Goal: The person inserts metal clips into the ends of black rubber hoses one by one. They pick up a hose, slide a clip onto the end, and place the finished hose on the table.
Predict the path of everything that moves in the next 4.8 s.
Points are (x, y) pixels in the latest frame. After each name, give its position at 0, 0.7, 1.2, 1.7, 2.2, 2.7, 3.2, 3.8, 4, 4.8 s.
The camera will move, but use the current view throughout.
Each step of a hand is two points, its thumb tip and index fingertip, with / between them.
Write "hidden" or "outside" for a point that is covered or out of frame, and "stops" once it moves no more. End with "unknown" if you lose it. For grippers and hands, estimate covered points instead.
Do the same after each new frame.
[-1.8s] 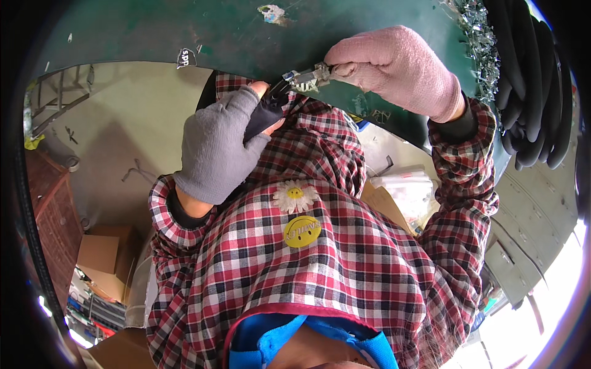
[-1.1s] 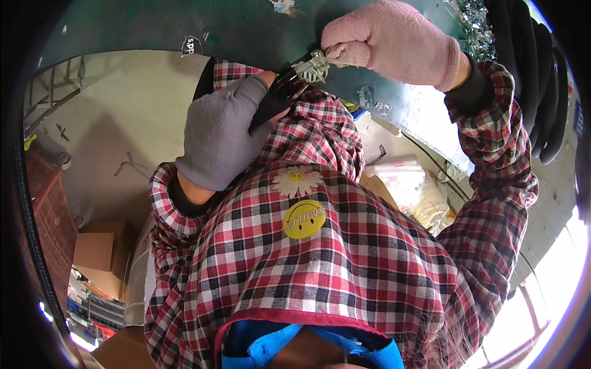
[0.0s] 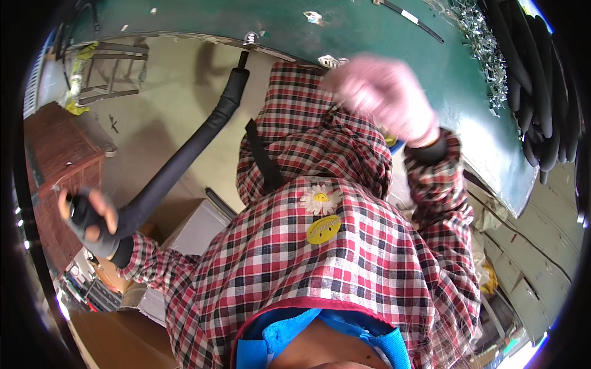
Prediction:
black foam-covered hose: (180, 161) (263, 103) (262, 117) (246, 125) (244, 130) (234, 133) (230, 150) (241, 131) (244, 143) (232, 112)
small silver metal clip: hidden hidden hidden hidden hidden hidden hidden (263, 96) (259, 104) (262, 66)
left hand: (95, 229)/(65, 185) (280, 119)/(277, 86) (285, 128)/(269, 97) (264, 131)/(240, 96) (262, 145)/(241, 106) (250, 134)/(231, 97) (250, 144)/(221, 116) (254, 134)/(243, 116) (257, 139)/(247, 120) (246, 111)/(241, 79)
right hand: (338, 88)/(330, 71) (308, 130)/(304, 107) (474, 32)/(468, 26) (405, 71)/(402, 64) (269, 117)/(252, 107) (277, 110)/(258, 93) (265, 120)/(243, 105) (278, 102)/(250, 81) (272, 103)/(244, 99) (367, 17)/outside

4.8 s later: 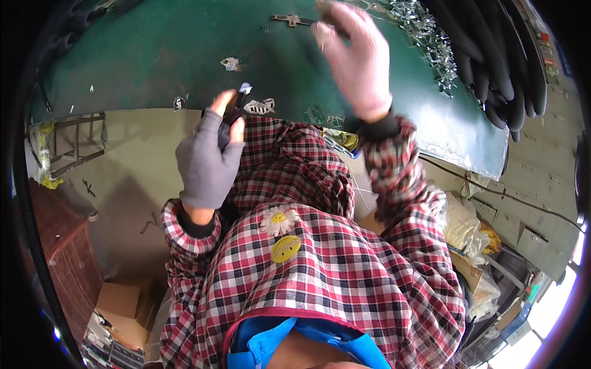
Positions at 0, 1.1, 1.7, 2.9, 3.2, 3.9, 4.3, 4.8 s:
black foam-covered hose: (227, 127) (253, 134) (259, 142) (160, 270) (146, 166) (472, 23) stops
thin black metal tool with white band: (309, 22) (285, 96) (280, 107) (310, 33) stops
small silver metal clip: (246, 89) (266, 104) hidden hidden hidden hidden hidden hidden
left hand: (238, 125)/(231, 101) (245, 134)/(252, 103) (253, 140)/(258, 109) (123, 294)/(105, 271) unknown
right hand: (312, 36)/(316, 17) (294, 92)/(297, 89) (284, 101)/(306, 92) (291, 57)/(301, 34) (286, 138)/(285, 124) (493, 53)/(507, 52) (493, 52)/(505, 51) (323, 137)/outside

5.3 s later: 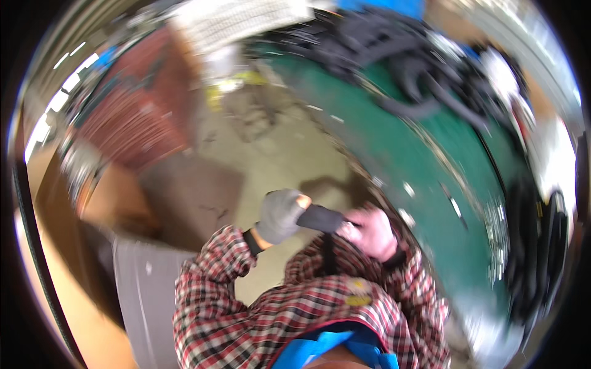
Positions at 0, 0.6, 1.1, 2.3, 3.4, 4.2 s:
black foam-covered hose: (319, 219) (356, 210) (357, 200) (360, 226) (354, 232) (368, 242)
small silver metal clip: hidden hidden (442, 234) hidden (415, 223) (407, 216)
left hand: (303, 211)/(308, 198) (363, 219)/(370, 210) (362, 210)/(370, 200) (370, 232)/(376, 215) (365, 240)/(370, 223) (376, 241)/(379, 227)
right hand: (335, 231)/(342, 226) (483, 234)/(486, 235) (447, 237)/(444, 237) (383, 226)/(369, 225) (421, 229)/(409, 217) (417, 215)/(407, 211)

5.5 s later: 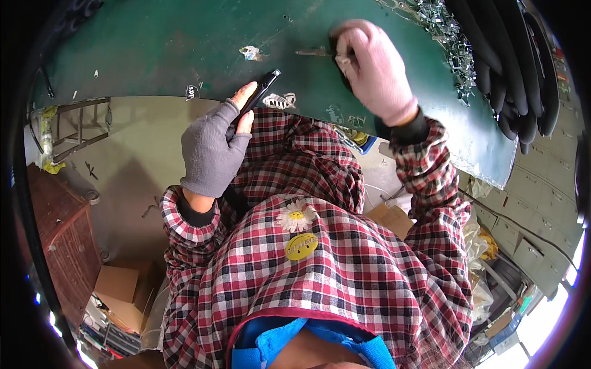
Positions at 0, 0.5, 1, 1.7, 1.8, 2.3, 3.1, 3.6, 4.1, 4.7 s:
black foam-covered hose: (240, 115) (244, 120) (267, 128) (273, 138) (273, 138) (278, 135) (186, 202) (215, 282) (228, 173) (238, 166)
thin black metal tool with white band: (331, 54) (298, 74) (309, 90) (308, 102) (308, 103) (302, 111) (395, 43) stops
small silver metal clip: (276, 73) (279, 79) (293, 100) hidden hidden hidden hidden hidden hidden hidden
left hand: (248, 115)/(252, 84) (248, 119)/(254, 88) (260, 147)/(269, 108) (259, 155)/(273, 119) (258, 155)/(274, 119) (263, 155)/(277, 120) (147, 221)/(125, 186) (116, 341)/(90, 326) (239, 205)/(199, 154) (252, 186)/(232, 148)
right hand: (343, 56)/(343, 48) (312, 75)/(310, 71) (326, 86)/(325, 81) (323, 99)/(333, 93) (323, 100)/(333, 94) (310, 111)/(324, 102) (345, 51)/(354, 41) (302, 231)/(214, 205) (234, 209)/(221, 180) (338, 149)/(309, 91)

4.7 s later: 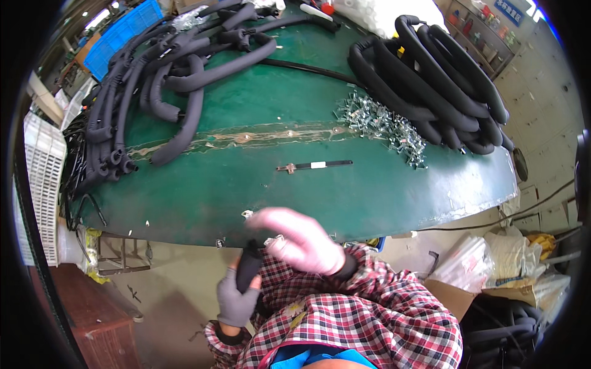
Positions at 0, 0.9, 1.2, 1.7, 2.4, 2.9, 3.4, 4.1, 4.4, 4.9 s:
black foam-covered hose: (248, 268) (223, 275) (216, 288) (228, 284) (226, 272) (233, 262) (226, 269) (244, 266) (246, 262) (242, 268)
left hand: (259, 279)/(244, 257) (230, 278)/(219, 273) (207, 267)/(181, 243) (221, 264)/(198, 243) (231, 267)/(208, 243) (248, 267)/(219, 232) (243, 267)/(226, 248) (257, 261)/(245, 252) (258, 261)/(246, 250) (254, 266)/(241, 255)
right hand: (275, 244)/(262, 221) (232, 300)/(226, 286) (230, 298)/(225, 288) (229, 290)/(227, 277) (226, 269)/(215, 242) (240, 270)/(237, 256) (251, 267)/(242, 252) (330, 125)/(328, 123) (333, 131)/(333, 125) (347, 121)/(347, 118)

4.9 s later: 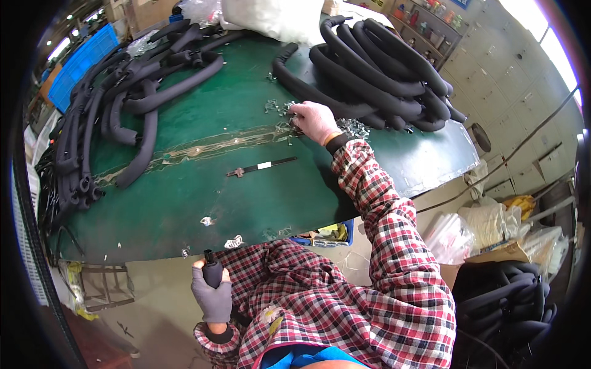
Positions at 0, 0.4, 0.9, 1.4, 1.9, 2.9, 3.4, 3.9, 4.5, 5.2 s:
black foam-covered hose: (212, 274) (211, 273) (204, 273) (199, 271) (205, 272) (231, 257) (238, 255) (241, 249) (241, 249) (218, 251)
small silver metal clip: hidden hidden (286, 146) (216, 259) (219, 250) (225, 231) (226, 235) (230, 229) (233, 228) (218, 228)
left hand: (224, 270)/(209, 261) (223, 269)/(208, 260) (214, 270)/(199, 261) (214, 266)/(191, 255) (216, 268)/(196, 258) (236, 262)/(220, 243) (241, 261)/(225, 239) (241, 260)/(225, 231) (241, 260)/(226, 232) (226, 254)/(210, 236)
right hand: (295, 118)/(295, 116) (307, 111)/(307, 107) (283, 144)/(281, 145) (213, 254)/(211, 260) (216, 258)/(204, 266) (227, 220)/(221, 232) (228, 226)/(218, 234) (229, 217)/(219, 224) (235, 214)/(221, 222) (251, 166)/(252, 160)

